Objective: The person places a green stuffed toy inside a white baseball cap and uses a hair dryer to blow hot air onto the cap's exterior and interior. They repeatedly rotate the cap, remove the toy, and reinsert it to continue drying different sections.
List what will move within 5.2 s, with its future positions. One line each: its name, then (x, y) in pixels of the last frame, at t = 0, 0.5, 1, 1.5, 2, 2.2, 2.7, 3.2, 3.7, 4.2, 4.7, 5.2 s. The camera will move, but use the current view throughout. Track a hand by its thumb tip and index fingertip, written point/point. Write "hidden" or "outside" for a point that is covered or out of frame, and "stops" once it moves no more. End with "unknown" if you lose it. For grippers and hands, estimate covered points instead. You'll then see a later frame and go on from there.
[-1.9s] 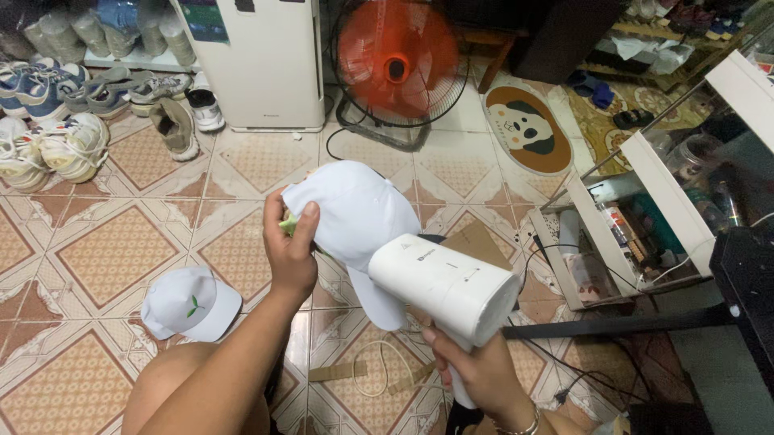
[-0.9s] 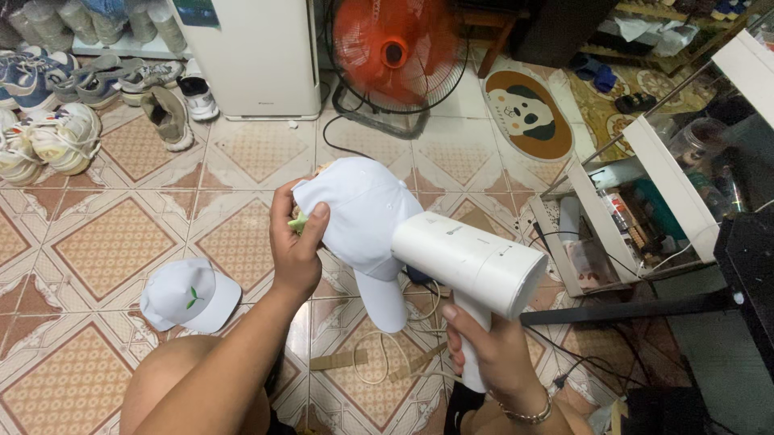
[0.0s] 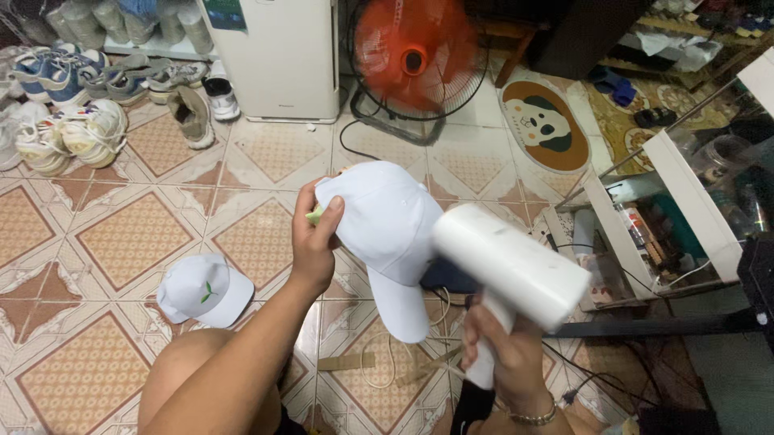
white baseball cap with green sprout logo: (383, 236) (406, 277) (397, 277) (330, 207) (351, 225) (356, 231) (356, 227) stops
green stuffed toy: (314, 215) (337, 235) (332, 234) (315, 216) (298, 198) (305, 202) (299, 207) (295, 219) (296, 226) (293, 208) stops
white handheld dryer / steamer: (508, 275) (525, 248) (511, 248) (430, 277) (415, 273) (425, 268) (434, 268) (432, 272) (436, 268) (451, 257) stops
left hand: (337, 199)/(336, 182) (349, 215)/(382, 230) (354, 213)/(390, 214) (270, 170)/(303, 159) (324, 187)/(332, 173) (334, 191)/(337, 177) (331, 193)/(325, 183) (326, 198)/(316, 189) (325, 205)/(306, 189) (344, 218)/(309, 195) (349, 219)/(311, 192) (336, 212)/(304, 190)
right hand: (472, 307)/(475, 293) (470, 272)/(471, 261) (468, 278)/(467, 272) (417, 322)/(417, 309) (419, 315)/(416, 303) (413, 313)/(415, 307) (413, 306)/(415, 304) (415, 302)/(415, 300) (416, 299)/(417, 302) (429, 288)/(428, 294) (437, 283)/(437, 290) (432, 289)/(434, 293)

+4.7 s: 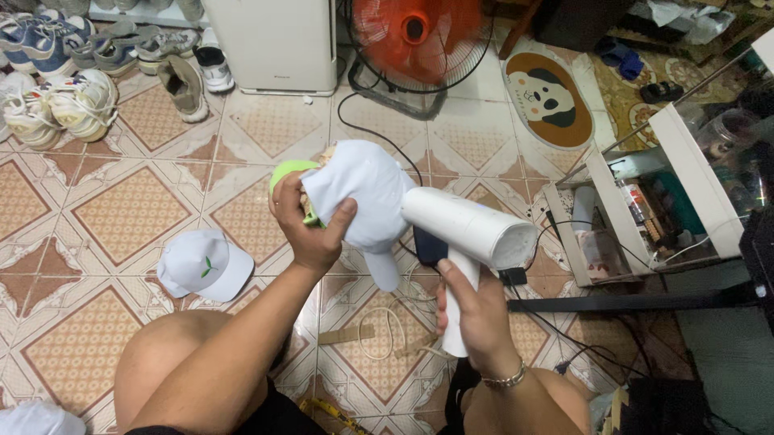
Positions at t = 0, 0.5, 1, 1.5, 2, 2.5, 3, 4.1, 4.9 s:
white baseball cap with green sprout logo: (364, 202) (362, 205) (364, 239) (358, 252) (360, 256) (346, 262) (340, 262) (357, 260) (363, 266)
green stuffed toy: (296, 185) (294, 190) (308, 196) (317, 200) (324, 201) (305, 201) (298, 200) (313, 209) (321, 219)
white handheld dryer / steamer: (467, 239) (463, 243) (481, 246) (454, 270) (446, 268) (434, 275) (431, 281) (443, 290) (450, 280)
left hand: (353, 203)/(314, 175) (339, 195)/(307, 172) (329, 182)/(332, 180) (344, 196)/(335, 199) (353, 205)/(347, 205) (334, 202)/(329, 199) (327, 203)/(322, 202) (342, 208)/(335, 211) (353, 220)/(347, 219)
right hand: (441, 270)/(442, 276) (436, 275)/(438, 280) (463, 282)/(465, 279) (440, 316)/(446, 299) (437, 315)/(442, 306) (435, 325)/(442, 305) (438, 333)/(440, 305) (437, 337)/(439, 306) (437, 327)/(440, 313)

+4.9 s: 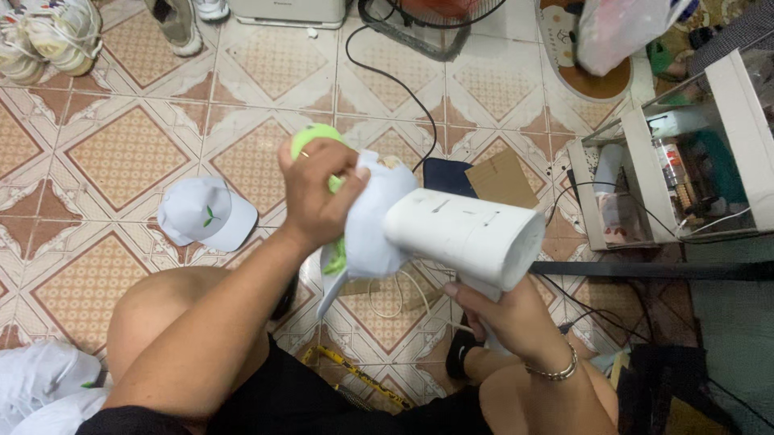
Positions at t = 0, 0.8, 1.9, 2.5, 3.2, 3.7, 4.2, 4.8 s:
white baseball cap with green sprout logo: (373, 224) (364, 228) (348, 169) (353, 156) (360, 160) (338, 178) (358, 170) (360, 166)
green stuffed toy: (327, 169) (310, 155) (279, 150) (276, 148) (289, 151) (257, 132) (283, 149) (283, 151)
white handheld dryer / steamer: (466, 240) (472, 235) (416, 254) (428, 251) (432, 247) (462, 248) (416, 276) (449, 245)
left hand: (363, 172)/(355, 170) (342, 167)/(335, 167) (311, 125)/(303, 133) (310, 127)/(303, 133) (326, 137)/(320, 139) (284, 113)/(289, 121) (307, 124)/(304, 131) (306, 126)/(305, 133)
right hand: (449, 290)/(452, 274) (456, 279)/(464, 266) (416, 302)/(415, 268) (411, 293)/(415, 282) (410, 292)/(412, 277) (438, 300)/(441, 291) (420, 320)/(424, 279) (426, 302)/(427, 281)

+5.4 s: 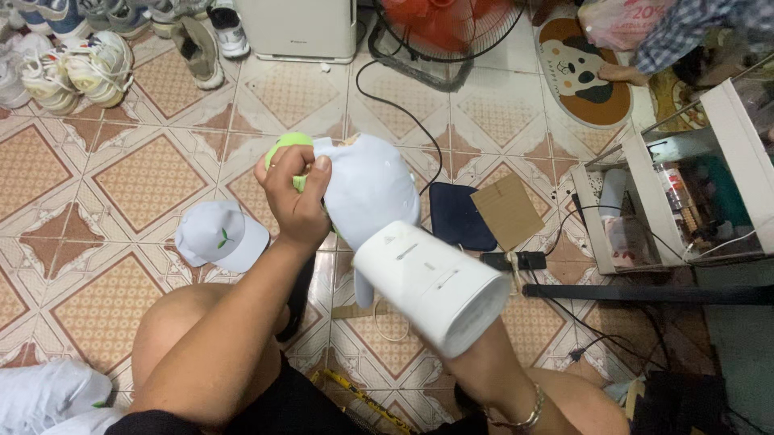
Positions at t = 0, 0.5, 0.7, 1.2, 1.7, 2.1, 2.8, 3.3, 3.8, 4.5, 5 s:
white baseball cap with green sprout logo: (369, 196) (376, 224) (376, 234) (376, 254) (380, 254) (378, 256) (367, 279) (350, 271) stops
green stuffed toy: (299, 166) (323, 182) (333, 191) (349, 204) (349, 200) (349, 199) (377, 189) (364, 179) (364, 182) (361, 178) (359, 177)
white handheld dryer / steamer: (431, 286) (459, 262) (444, 274) (458, 266) (467, 259) (464, 261) (497, 259) (482, 258) (485, 257) (480, 255) (468, 260)
left hand: (327, 161)/(326, 165) (354, 185)/(346, 185) (367, 190)/(358, 188) (387, 211)/(378, 208) (388, 212)/(381, 207) (384, 216)/(376, 210) (362, 206)/(362, 167) (346, 192)/(326, 172) (345, 196)/(329, 174) (352, 196)/(331, 176) (351, 199)/(331, 178)
right hand: (418, 331)/(430, 306) (439, 307)/(444, 287) (442, 320)/(448, 292) (444, 310)/(453, 287) (447, 308)/(456, 287) (451, 307)/(460, 286) (489, 303)/(494, 291) (475, 306)/(480, 296) (479, 306)/(480, 299) (468, 305)/(476, 299) (461, 312)/(466, 299)

